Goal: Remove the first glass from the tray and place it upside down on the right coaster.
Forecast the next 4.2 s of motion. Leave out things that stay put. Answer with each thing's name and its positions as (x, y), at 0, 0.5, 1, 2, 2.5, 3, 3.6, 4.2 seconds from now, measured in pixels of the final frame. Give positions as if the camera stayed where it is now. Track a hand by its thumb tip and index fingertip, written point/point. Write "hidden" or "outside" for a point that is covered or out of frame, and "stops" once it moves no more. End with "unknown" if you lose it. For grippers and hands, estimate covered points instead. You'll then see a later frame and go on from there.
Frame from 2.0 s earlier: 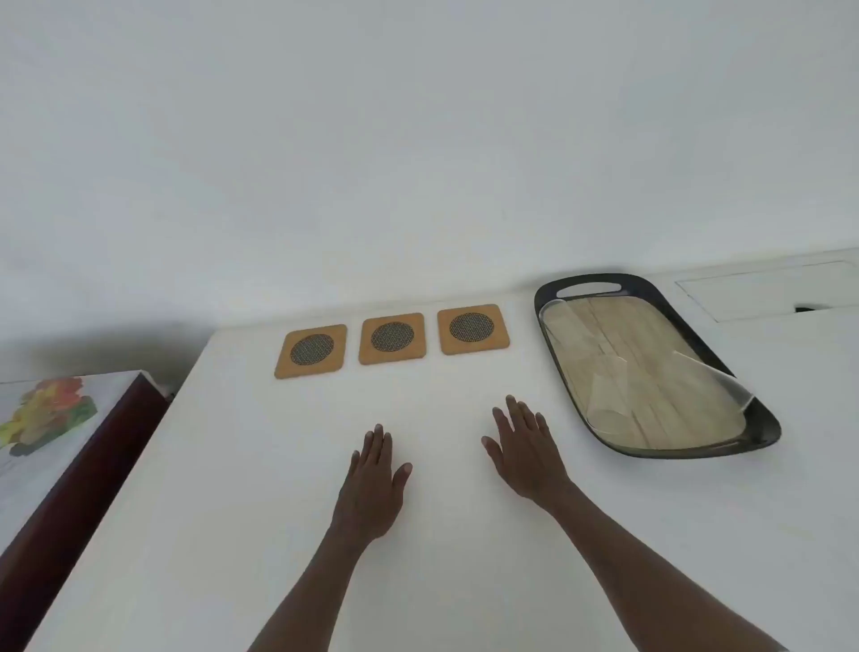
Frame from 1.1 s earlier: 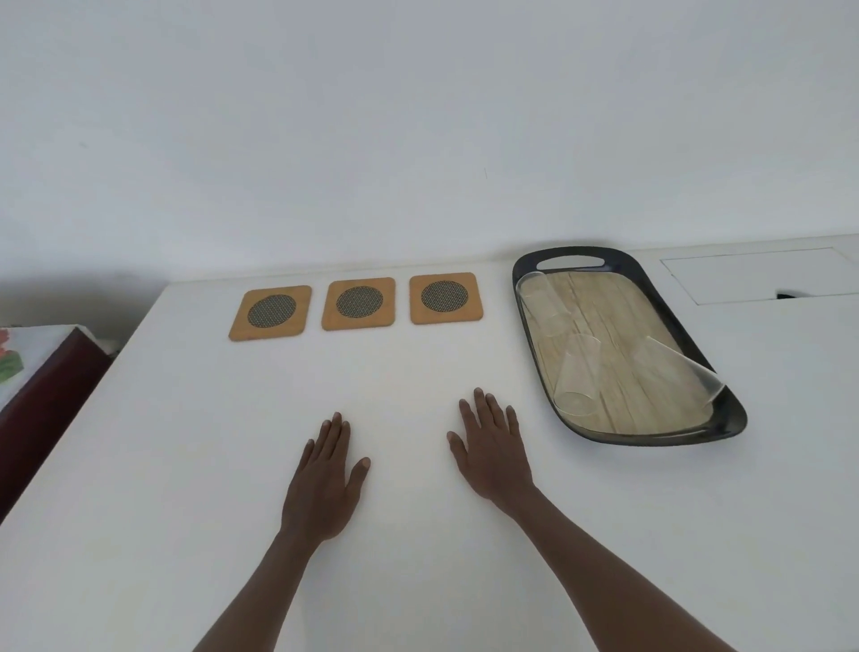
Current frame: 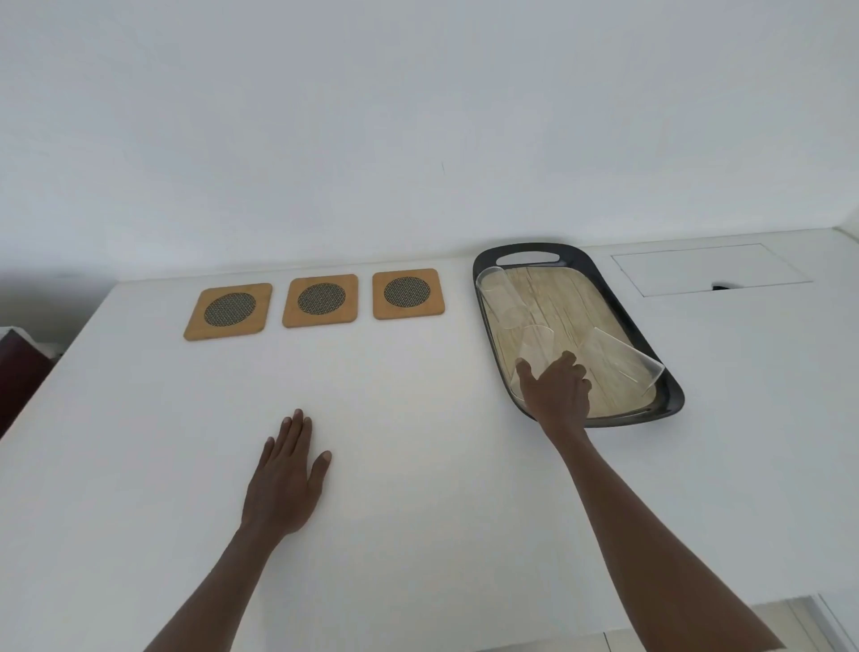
clear drinking glass: (534, 358) (536, 354) (517, 321) (498, 302) (495, 306) (473, 277) (414, 253) (403, 266)
left hand: (321, 453)/(302, 419) (327, 448)/(304, 417) (327, 451)/(304, 418) (327, 450)/(305, 416) (352, 426)/(325, 394) (382, 368)/(355, 343) stops
right hand: (522, 364)/(564, 365) (518, 368)/(553, 372) (521, 329)/(519, 333) (510, 309)/(512, 298) (507, 308)/(516, 295) (476, 281)/(501, 260) (404, 254)/(429, 232) (391, 267)/(413, 242)

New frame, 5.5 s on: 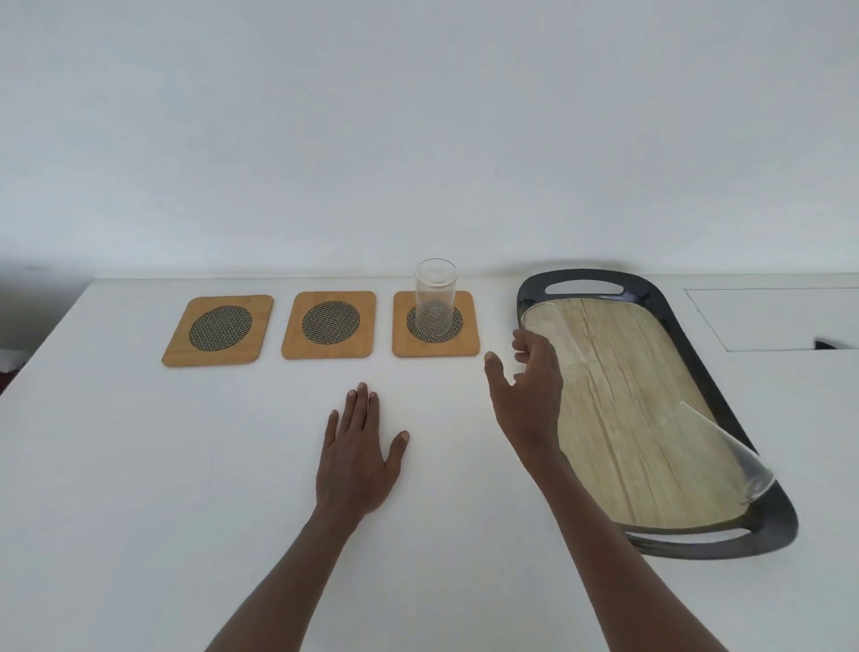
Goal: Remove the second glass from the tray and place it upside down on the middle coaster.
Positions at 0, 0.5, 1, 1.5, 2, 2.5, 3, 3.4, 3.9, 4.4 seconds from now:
clear drinking glass: (553, 336) (553, 336) (553, 336) (553, 336) (556, 330) (581, 350) (607, 366) (604, 374) (521, 353) (386, 322)
left hand: (399, 432)/(368, 393) (420, 443)/(385, 404) (456, 469)/(418, 424) (455, 469)/(419, 422) (457, 470)/(420, 423) (455, 464)/(417, 421) (457, 471)/(418, 425) (456, 471)/(417, 424) (378, 448)/(344, 407) (272, 431)/(236, 401)
right hand: (492, 356)/(516, 337) (576, 387)/(598, 370) (567, 383)/(607, 366) (542, 357)/(586, 340) (550, 349)/(585, 337) (587, 376)/(617, 352) (648, 394)/(639, 372) (643, 398)/(651, 369) (544, 366)/(563, 338) (370, 325)/(421, 284)

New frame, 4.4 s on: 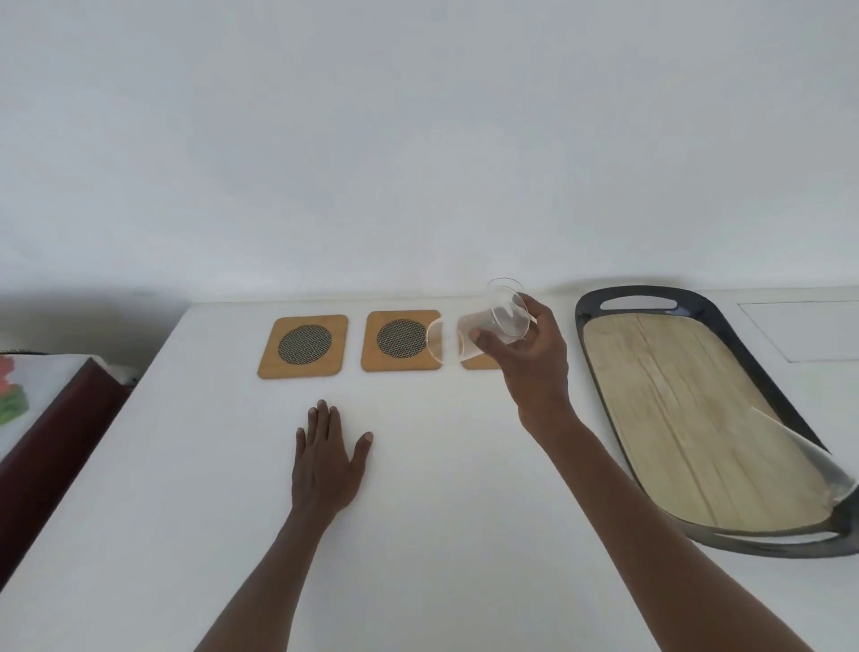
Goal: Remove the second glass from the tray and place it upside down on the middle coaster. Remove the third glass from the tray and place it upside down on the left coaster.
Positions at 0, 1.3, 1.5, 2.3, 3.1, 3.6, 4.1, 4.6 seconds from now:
clear drinking glass: (476, 332) (396, 314) stops
clear drinking glass: (795, 458) (795, 458) (795, 458) (795, 458) (795, 458) (795, 458) (787, 457) (754, 422)
left hand: (363, 434)/(327, 408) (364, 429)/(328, 404) (364, 430)/(328, 405) (358, 433)/(330, 409) (518, 475)/(491, 435) (544, 490)/(517, 445) stops
right hand: (472, 333)/(511, 297) (378, 314)/(411, 283) (378, 314)/(412, 284) (452, 354)/(477, 320) (662, 415)/(665, 390) (768, 454)/(802, 417) (789, 493)/(800, 437) (740, 447)/(773, 407)

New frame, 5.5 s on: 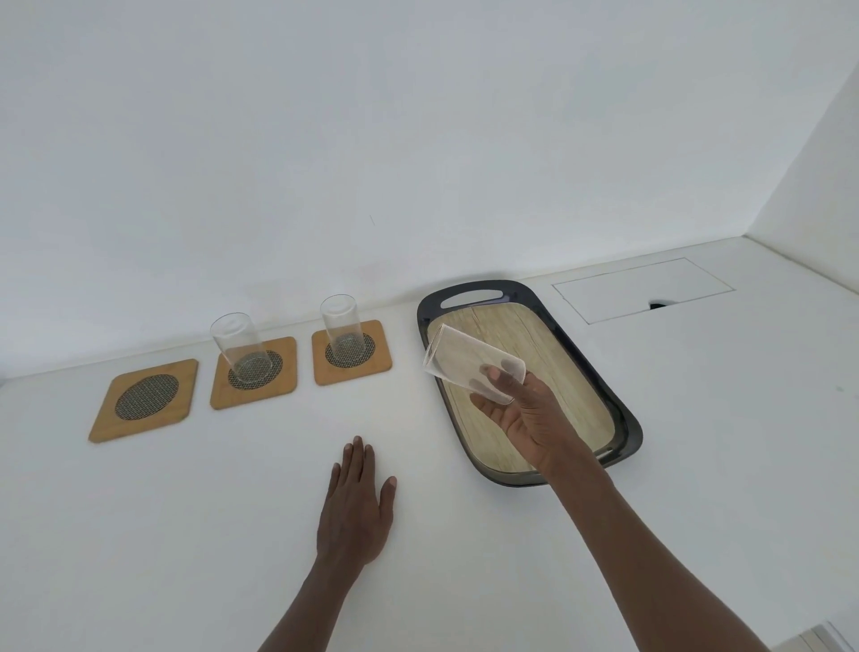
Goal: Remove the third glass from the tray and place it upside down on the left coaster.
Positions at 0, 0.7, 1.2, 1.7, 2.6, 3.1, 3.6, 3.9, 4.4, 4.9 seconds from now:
clear drinking glass: (474, 363) (454, 368) (398, 365) (276, 391) (120, 384) (115, 375) (119, 375) stops
left hand: (387, 477)/(362, 444) (387, 479)/(362, 443) (329, 488)/(300, 455) (163, 519)/(129, 493) (104, 515)/(72, 493) stops
right hand: (488, 375)/(487, 359) (465, 368)/(467, 353) (408, 365)/(414, 347) (278, 394)/(295, 372) (89, 398)/(144, 347) (91, 389)/(128, 338) (95, 387)/(131, 338) (99, 387)/(132, 337) (100, 387)/(132, 339) (92, 386)/(125, 344)

